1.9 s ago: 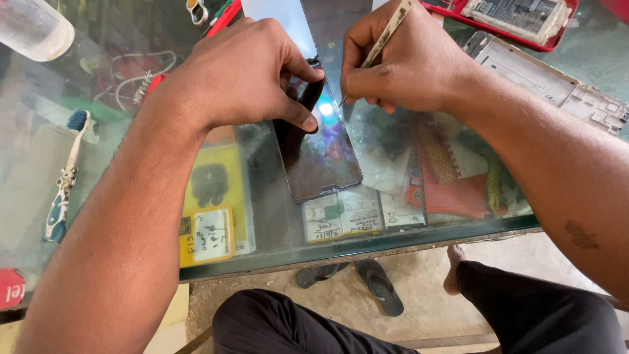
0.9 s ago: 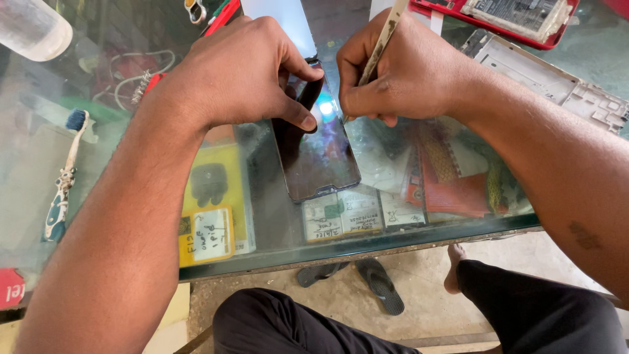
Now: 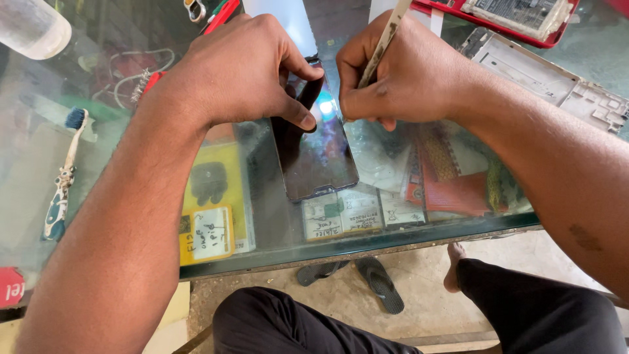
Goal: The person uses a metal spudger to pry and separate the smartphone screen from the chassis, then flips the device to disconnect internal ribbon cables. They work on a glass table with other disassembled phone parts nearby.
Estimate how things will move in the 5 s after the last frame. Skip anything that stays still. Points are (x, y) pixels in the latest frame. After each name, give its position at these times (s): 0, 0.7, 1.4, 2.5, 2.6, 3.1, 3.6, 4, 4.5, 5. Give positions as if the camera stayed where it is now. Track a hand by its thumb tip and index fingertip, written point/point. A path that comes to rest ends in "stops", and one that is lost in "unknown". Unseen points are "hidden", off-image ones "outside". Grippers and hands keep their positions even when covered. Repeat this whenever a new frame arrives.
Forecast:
thin metal spudger: (379, 52) (443, 54) (438, 66) (432, 57) (432, 57) (429, 66) (431, 75) (426, 84) (429, 80) (431, 72)
left hand: (303, 132)/(312, 75) (325, 122)/(323, 65) (321, 120)/(324, 58) outside/(237, 337) (279, 336)/(240, 308) (274, 116)/(237, 77) (314, 129)/(304, 95) (310, 129)/(307, 96) (311, 131)/(310, 89) (312, 130)/(309, 87)
right hand: (348, 110)/(358, 111) (363, 106)/(364, 101) (360, 106)/(363, 102) (361, 96)/(361, 91) (358, 98)/(361, 93) (361, 103)/(360, 100) (364, 111)/(359, 107) (365, 112)/(365, 110) (364, 116)/(365, 113) (363, 118)/(358, 113)

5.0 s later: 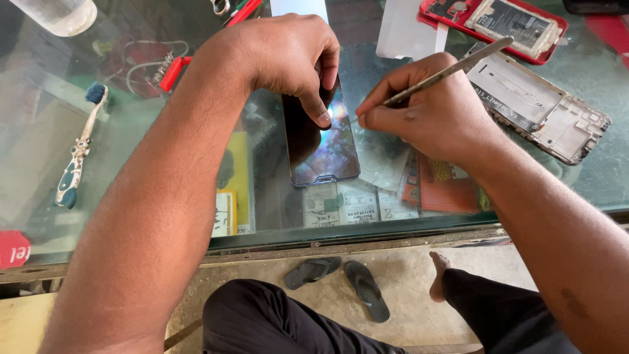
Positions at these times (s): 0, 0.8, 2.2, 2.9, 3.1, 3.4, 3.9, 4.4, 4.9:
thin metal spudger: (434, 79) (438, 84) (408, 54) (420, 63) stops
left hand: (319, 126)/(319, 86) (318, 129)/(317, 89) (316, 134)/(320, 54) stops
right hand: (368, 117)/(364, 113) (375, 102)/(361, 95) (387, 56)/(371, 55) (405, 56)/(384, 72) (406, 62)/(387, 74) (406, 64)/(387, 79) (405, 64)/(390, 79) (405, 64)/(391, 78) (406, 61)/(388, 74)

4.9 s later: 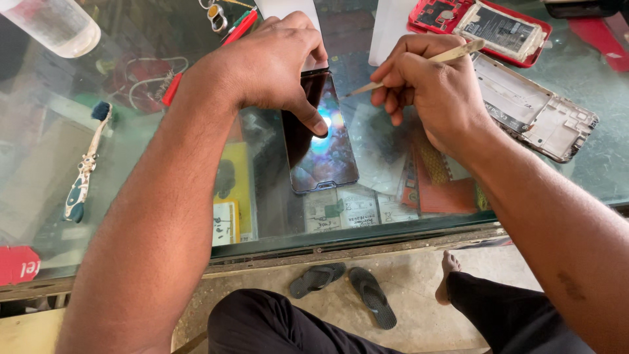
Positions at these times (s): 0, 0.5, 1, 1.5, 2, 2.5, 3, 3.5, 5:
thin metal spudger: (415, 70) (417, 72) (419, 71) (420, 73) (421, 75) (422, 78) (422, 78) (423, 76) (448, 130)
right hand: (398, 69)/(381, 82) (399, 71)/(383, 85) (399, 73)/(384, 86) (400, 76)/(385, 89) (401, 82)/(388, 94) (403, 83)/(390, 96) (404, 84)/(390, 99) (403, 83)/(390, 96) (417, 132)/(399, 147)

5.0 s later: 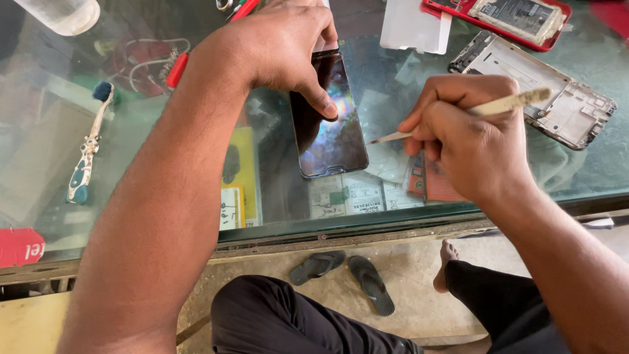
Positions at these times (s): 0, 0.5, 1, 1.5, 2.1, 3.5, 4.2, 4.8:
thin metal spudger: (460, 116) (449, 140) (465, 144) (464, 155) (442, 160) (466, 151) (469, 147) (471, 142)
right hand: (428, 117)/(409, 133) (429, 131)/(404, 139) (439, 139)/(414, 151) (440, 143)/(413, 154) (416, 137)/(401, 145) (439, 150)/(414, 161) (437, 147)/(416, 159) (438, 143)/(418, 154)

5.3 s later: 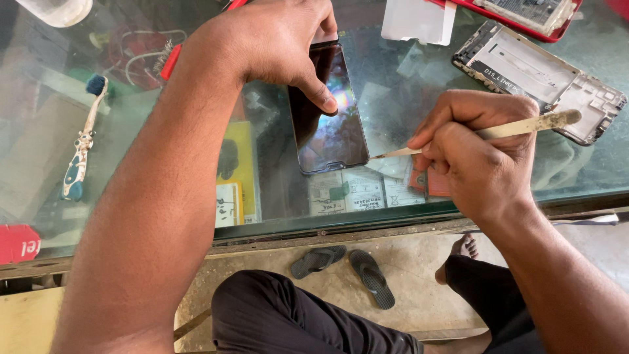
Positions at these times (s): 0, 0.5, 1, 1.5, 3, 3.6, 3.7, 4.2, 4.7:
thin metal spudger: (476, 136) (477, 135) (474, 132) (479, 127) (472, 123) (465, 121) (477, 116) stops
right hand: (443, 135)/(419, 146) (446, 135)/(422, 147) (444, 135)/(420, 147) (448, 129)/(424, 141) (443, 129)/(420, 140) (436, 132)/(413, 144) (451, 125)/(429, 133) (445, 126)/(423, 137) (447, 125)/(424, 136)

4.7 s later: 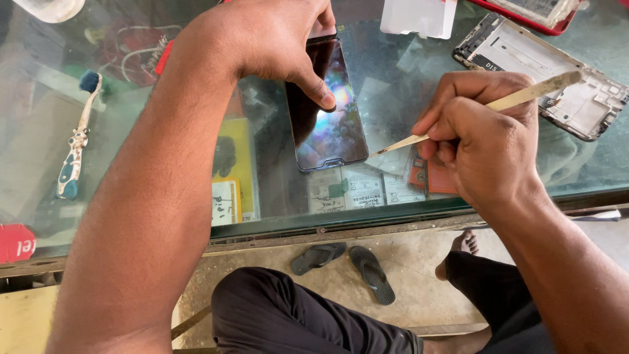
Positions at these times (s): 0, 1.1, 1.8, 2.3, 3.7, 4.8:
thin metal spudger: (476, 114) (473, 115) (475, 116) (482, 108) (387, 173) (417, 112)
right hand: (447, 121)/(424, 133) (445, 124)/(423, 134) (446, 125)/(424, 136) (462, 105)/(424, 103) (387, 173)/(373, 160) (409, 139)/(399, 78)

